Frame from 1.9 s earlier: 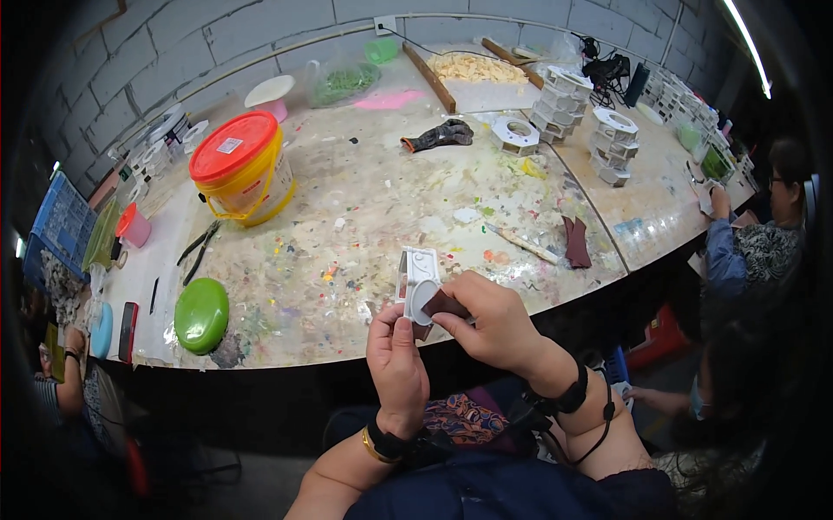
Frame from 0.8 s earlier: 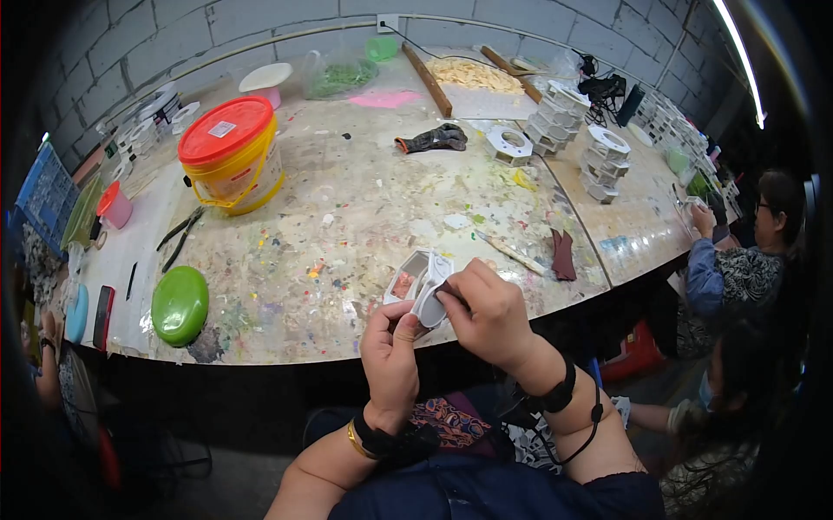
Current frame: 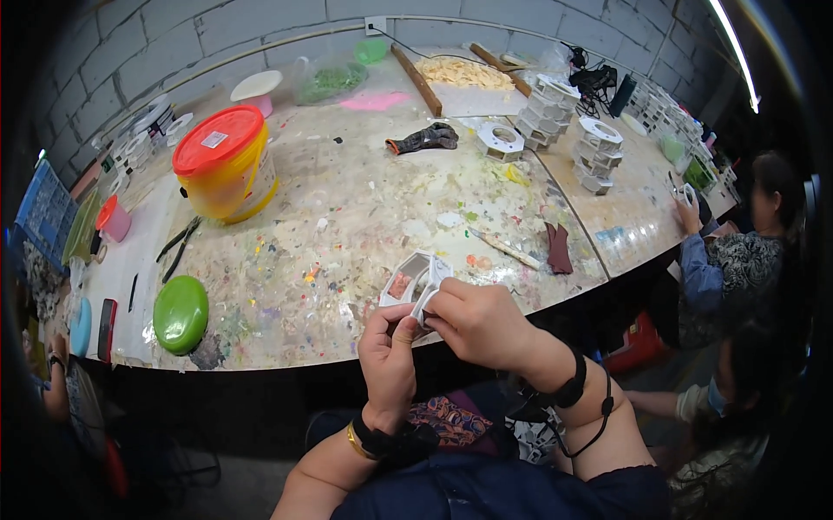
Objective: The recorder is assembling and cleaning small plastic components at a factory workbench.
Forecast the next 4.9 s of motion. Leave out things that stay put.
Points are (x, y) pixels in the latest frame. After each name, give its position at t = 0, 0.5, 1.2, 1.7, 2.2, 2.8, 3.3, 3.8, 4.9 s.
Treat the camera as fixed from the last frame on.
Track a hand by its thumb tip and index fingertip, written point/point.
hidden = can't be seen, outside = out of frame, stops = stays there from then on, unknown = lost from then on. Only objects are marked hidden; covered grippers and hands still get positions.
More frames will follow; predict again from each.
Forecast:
white octagonal plastic housing: (414, 286) (415, 287) (411, 286) (394, 296) (380, 295) (416, 254) (470, 337) (496, 367) (486, 372)
small maroon sandpaper piece: (428, 316) (431, 311) (434, 305) (435, 298) (426, 319) (428, 290) hidden hidden (516, 373)
left hand: (409, 316)/(411, 308) (405, 313)/(410, 305) (400, 318)/(408, 301) (400, 335)/(404, 309) (372, 332)/(369, 303) (369, 338)/(363, 297) (452, 385)/(469, 339) (473, 407)/(495, 365) (487, 403)/(484, 362)
right hand: (432, 315)/(438, 307) (441, 322)/(443, 316) (422, 307)/(437, 304) (424, 300)/(433, 288) (413, 321)/(400, 300) (414, 295)/(423, 293) (465, 391)/(465, 379) (515, 409)/(521, 399) (505, 375)/(512, 370)

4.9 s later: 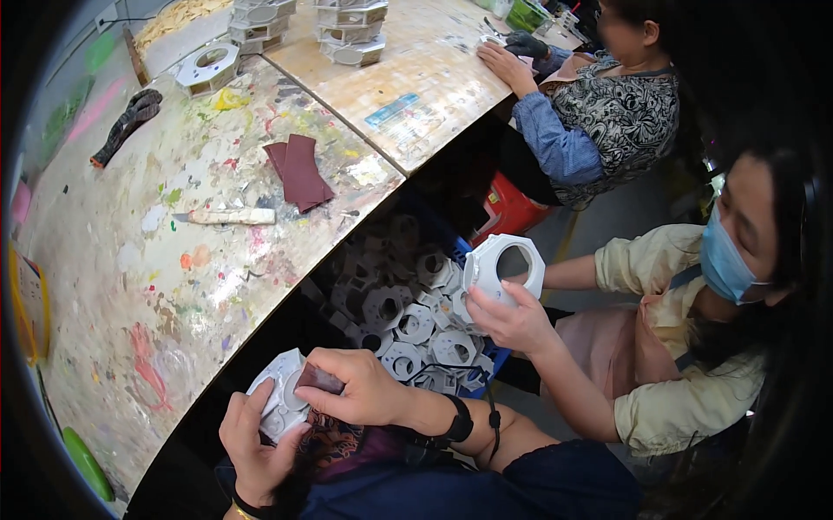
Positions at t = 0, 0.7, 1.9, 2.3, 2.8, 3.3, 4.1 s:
white octagonal plastic housing: (282, 394) (258, 403) (256, 398) (266, 401) (261, 403) (269, 411) (269, 437)
small maroon sandpaper piece: (318, 382) (305, 381) (296, 398) (306, 376) (311, 379) (307, 367) hidden
left hand: (310, 427)/(270, 387) (288, 436)/(250, 401) (290, 424)/(253, 389) (290, 430)/(245, 381) (274, 435)/(247, 385) (257, 432)/(245, 390) (282, 451)/(271, 415)
right hand: (302, 393)/(310, 380) (285, 393)/(291, 382) (278, 398)/(285, 386) (288, 382)/(295, 378) (291, 381)/(300, 378) (290, 372)/(292, 363) (266, 420)/(260, 412)

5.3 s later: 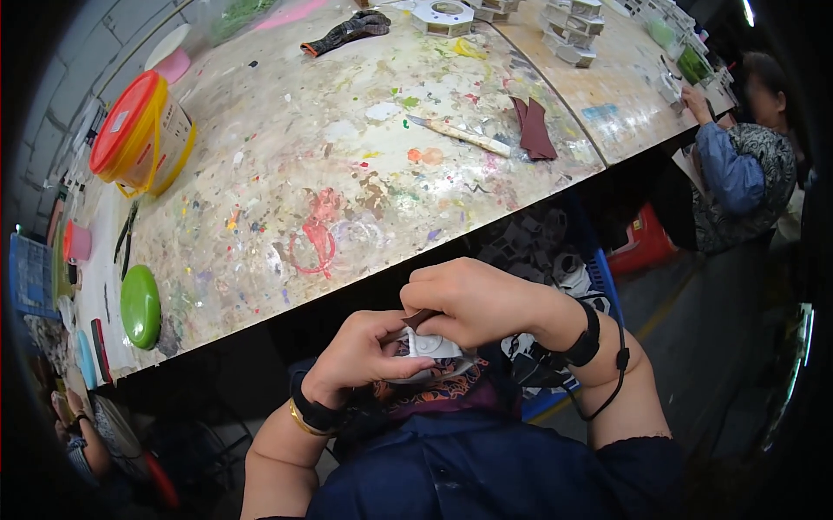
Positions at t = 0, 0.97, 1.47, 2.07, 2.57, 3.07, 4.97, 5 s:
white octagonal plastic housing: (427, 348) (418, 340) (415, 337) (415, 331) (416, 329) (401, 328) (420, 377) (420, 377)
small maroon sandpaper piece: (419, 317) (442, 313) (425, 310) (434, 305) (471, 329) (467, 328) (451, 346) (450, 344)
left hand: (429, 367)/(429, 330) (427, 359)/(425, 320) (427, 351)/(420, 314) (418, 352)/(416, 311) (406, 353)/(410, 307) (400, 354)/(385, 301) (424, 386)/(424, 354) (423, 386)/(424, 354)
right hand: (432, 330)/(429, 314) (435, 327)/(435, 310) (430, 318)/(431, 305) (438, 309)/(439, 297) (464, 349)/(457, 335) (452, 343)/(453, 334) (447, 362)/(451, 346) (446, 359)/(451, 344)

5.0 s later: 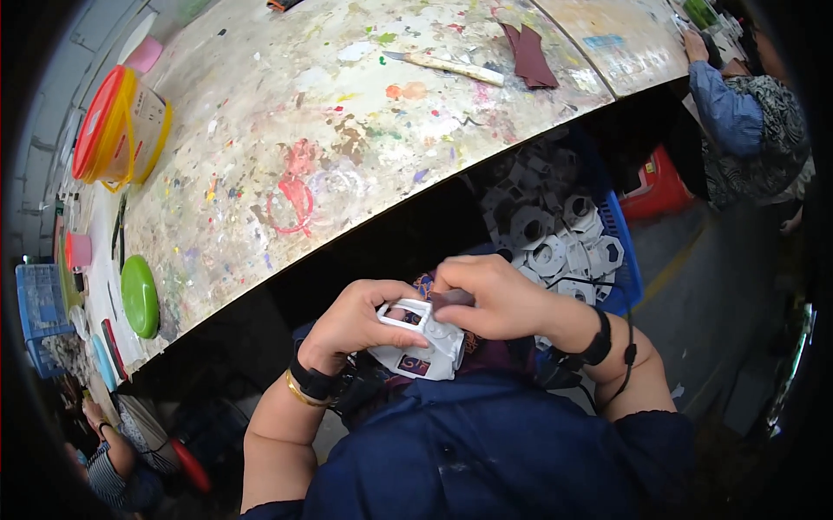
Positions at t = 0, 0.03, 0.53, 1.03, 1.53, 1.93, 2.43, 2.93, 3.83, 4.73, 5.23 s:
white octagonal plastic housing: (419, 338) (419, 337) (420, 338) (424, 334) (426, 332) (421, 342) (424, 345) (425, 345) (439, 346) (436, 341) (426, 341)
small maroon sandpaper piece: (450, 302) (449, 300) (453, 316) (453, 285) (471, 276) (460, 305) (452, 306) (469, 292) (448, 310) (465, 277) (463, 297)
left hand: (423, 348)/(423, 312) (423, 348)/(423, 311) (426, 349)/(424, 313) (433, 341)/(433, 282) (420, 330)/(424, 288) (426, 340)/(427, 303) (426, 346)/(424, 312) (434, 356)/(431, 301) (456, 381)/(431, 247) (452, 376)/(420, 238) (427, 361)/(422, 318)
right hand: (447, 320)/(450, 302) (446, 317)/(450, 299) (453, 319)/(449, 305) (442, 307)/(445, 287) (458, 300)/(461, 288) (456, 324)/(458, 305) (450, 324)/(457, 303) (454, 317)/(461, 299) (444, 320)/(445, 306) (452, 289)/(454, 279) (448, 325)/(448, 309)

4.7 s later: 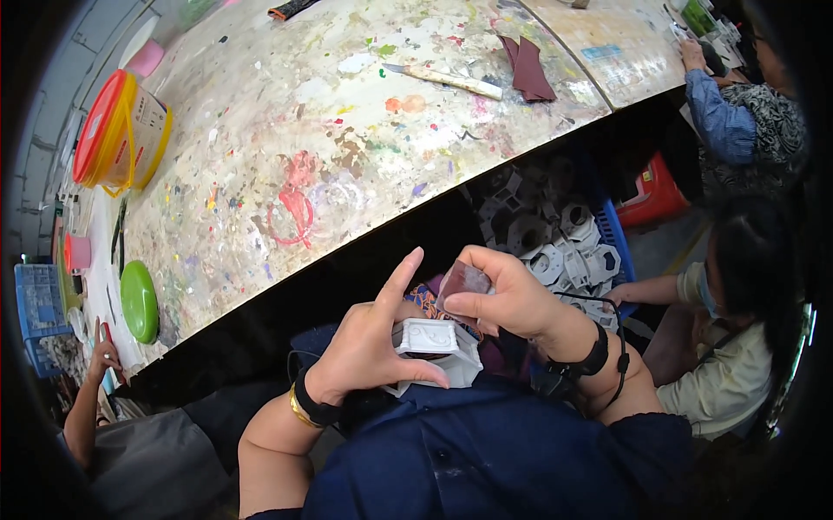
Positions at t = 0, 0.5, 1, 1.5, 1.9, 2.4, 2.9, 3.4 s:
white octagonal plastic housing: (433, 351) (423, 350) (403, 311) (391, 309) (391, 292) (390, 284) stops
small maroon sandpaper piece: (462, 289) (460, 308) (453, 280) (414, 287) (391, 289) hidden hidden hidden
left hand: (449, 385)/(417, 250) (424, 370)/(419, 328) (406, 324)/(392, 295) (400, 314)/(388, 293) (397, 299)/(387, 279) (392, 291)/(382, 273) (391, 287)/(381, 268) (390, 293)/(376, 272)
right hand: (449, 301)/(451, 291) (445, 335)/(445, 320) (437, 292)/(442, 282) (411, 296)/(427, 288) (402, 289)/(418, 287) (410, 258)/(428, 260) (397, 280)/(414, 275) (410, 254)/(424, 255)

